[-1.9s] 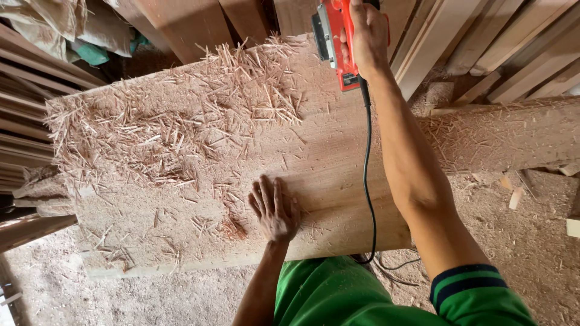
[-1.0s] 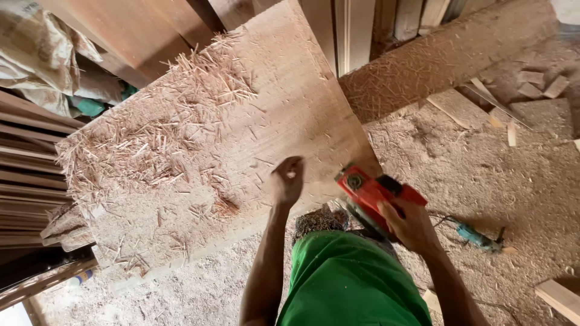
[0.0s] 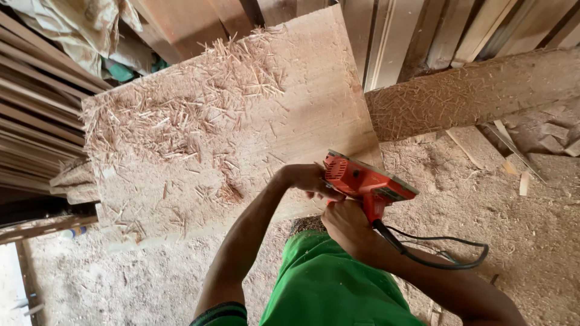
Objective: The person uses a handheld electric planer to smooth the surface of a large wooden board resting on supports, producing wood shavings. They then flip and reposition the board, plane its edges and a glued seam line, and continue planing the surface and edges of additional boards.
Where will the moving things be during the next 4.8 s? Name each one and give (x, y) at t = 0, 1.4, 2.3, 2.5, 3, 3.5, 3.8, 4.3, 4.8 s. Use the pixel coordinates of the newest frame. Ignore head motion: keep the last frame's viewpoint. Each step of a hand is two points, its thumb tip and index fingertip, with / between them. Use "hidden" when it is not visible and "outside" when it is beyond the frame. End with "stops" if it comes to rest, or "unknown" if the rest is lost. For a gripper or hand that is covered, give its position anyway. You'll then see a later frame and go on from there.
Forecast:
red electric planer: (364, 183) (366, 116) (362, 99) (384, 176) (374, 145) (338, 14) (342, 31) (394, 215) (362, 112)
left hand: (335, 198)/(328, 197) (314, 139)/(295, 123) stops
right hand: (336, 224)/(341, 221) (371, 108)/(364, 126) (369, 105)/(363, 116) (389, 193)/(382, 199) (375, 151)/(370, 163) outside/(326, 0) (339, 23)/(335, 41) (397, 234)/(390, 238) (361, 109)/(352, 120)

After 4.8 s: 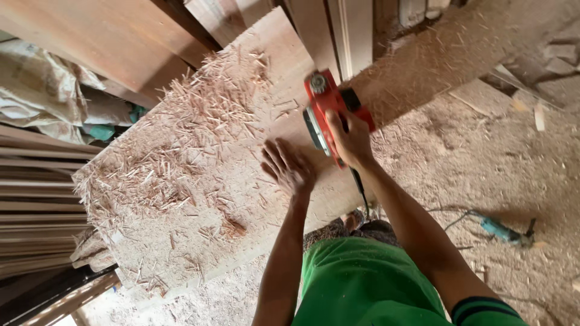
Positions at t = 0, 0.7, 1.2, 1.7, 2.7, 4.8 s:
red electric planer: (333, 115) (265, 20) (382, 191) (385, 186) (352, 173) hidden
left hand: (298, 152)/(275, 140) (298, 155)/(275, 144) (298, 148)/(275, 138) (360, 185)/(361, 159) (328, 197)/(326, 200) outside
right hand: (330, 114)/(326, 125) (260, 5)/(261, 22) (390, 204)/(384, 207) (339, 222)/(361, 212) (335, 212)/(342, 204) (282, 116)/(286, 108)

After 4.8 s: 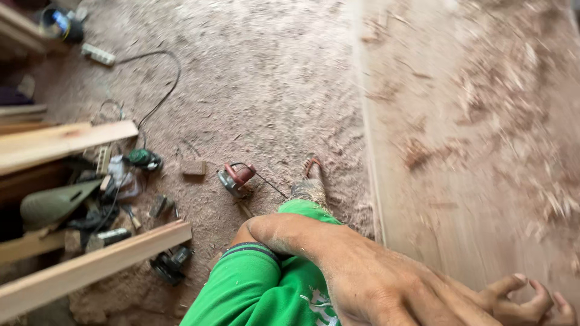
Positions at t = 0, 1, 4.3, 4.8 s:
long grooved wooden strip: (95, 267) (95, 267) outside outside
right hand: (526, 281)/(531, 287) (197, 52)/(196, 47) unknown

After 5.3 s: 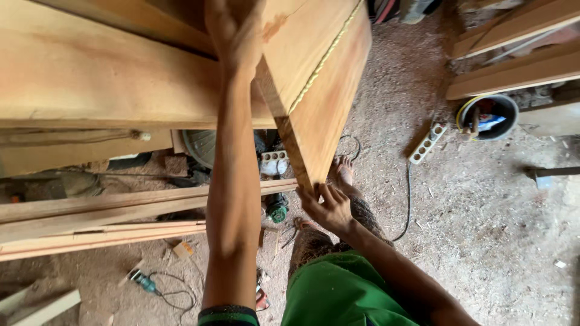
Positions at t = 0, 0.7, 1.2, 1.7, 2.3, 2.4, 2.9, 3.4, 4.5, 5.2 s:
wooden panel with glued seams: (317, 81) (310, 106) (319, 132) (313, 193) (317, 318) outside outside outside outside outside
right hand: (303, 194)/(307, 181) (361, 183)/(348, 190) (365, 203)/(356, 205) (349, 241)/(341, 245) outside outside outside outside outside outside

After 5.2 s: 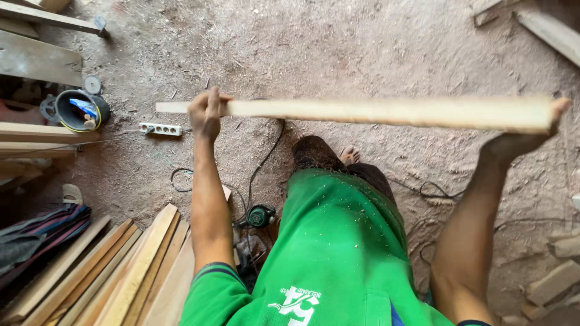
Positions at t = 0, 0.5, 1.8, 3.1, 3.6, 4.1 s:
wooden panel with glued seams: (362, 110) (348, 145) (353, 177) outside outside outside
left hand: (217, 83)/(230, 95) (166, 108)/(180, 100) (159, 98)/(181, 91) unknown
right hand: (573, 105)/(529, 119) (545, 258)/(511, 259) outside outside outside outside

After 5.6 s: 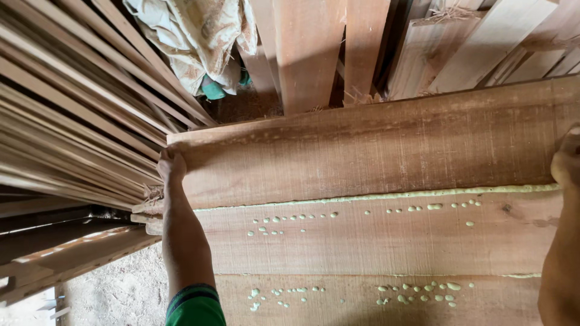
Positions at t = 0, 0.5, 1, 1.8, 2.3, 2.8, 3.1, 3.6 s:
wooden panel with glued seams: (372, 222) (376, 216) (383, 222) (408, 216) (402, 230) (373, 220) (388, 226) (401, 232)
left hand: (175, 141)/(174, 143) (182, 146)/(172, 142) (171, 148)/(157, 165) (185, 153)/(165, 165) (235, 193)/(206, 189) (275, 221)/(249, 206) (389, 284)/(359, 264) (446, 288)/(415, 265)
right hand: (571, 119)/(564, 130) outside/(561, 141) outside/(570, 202) outside outside outside/(501, 319) outside outside

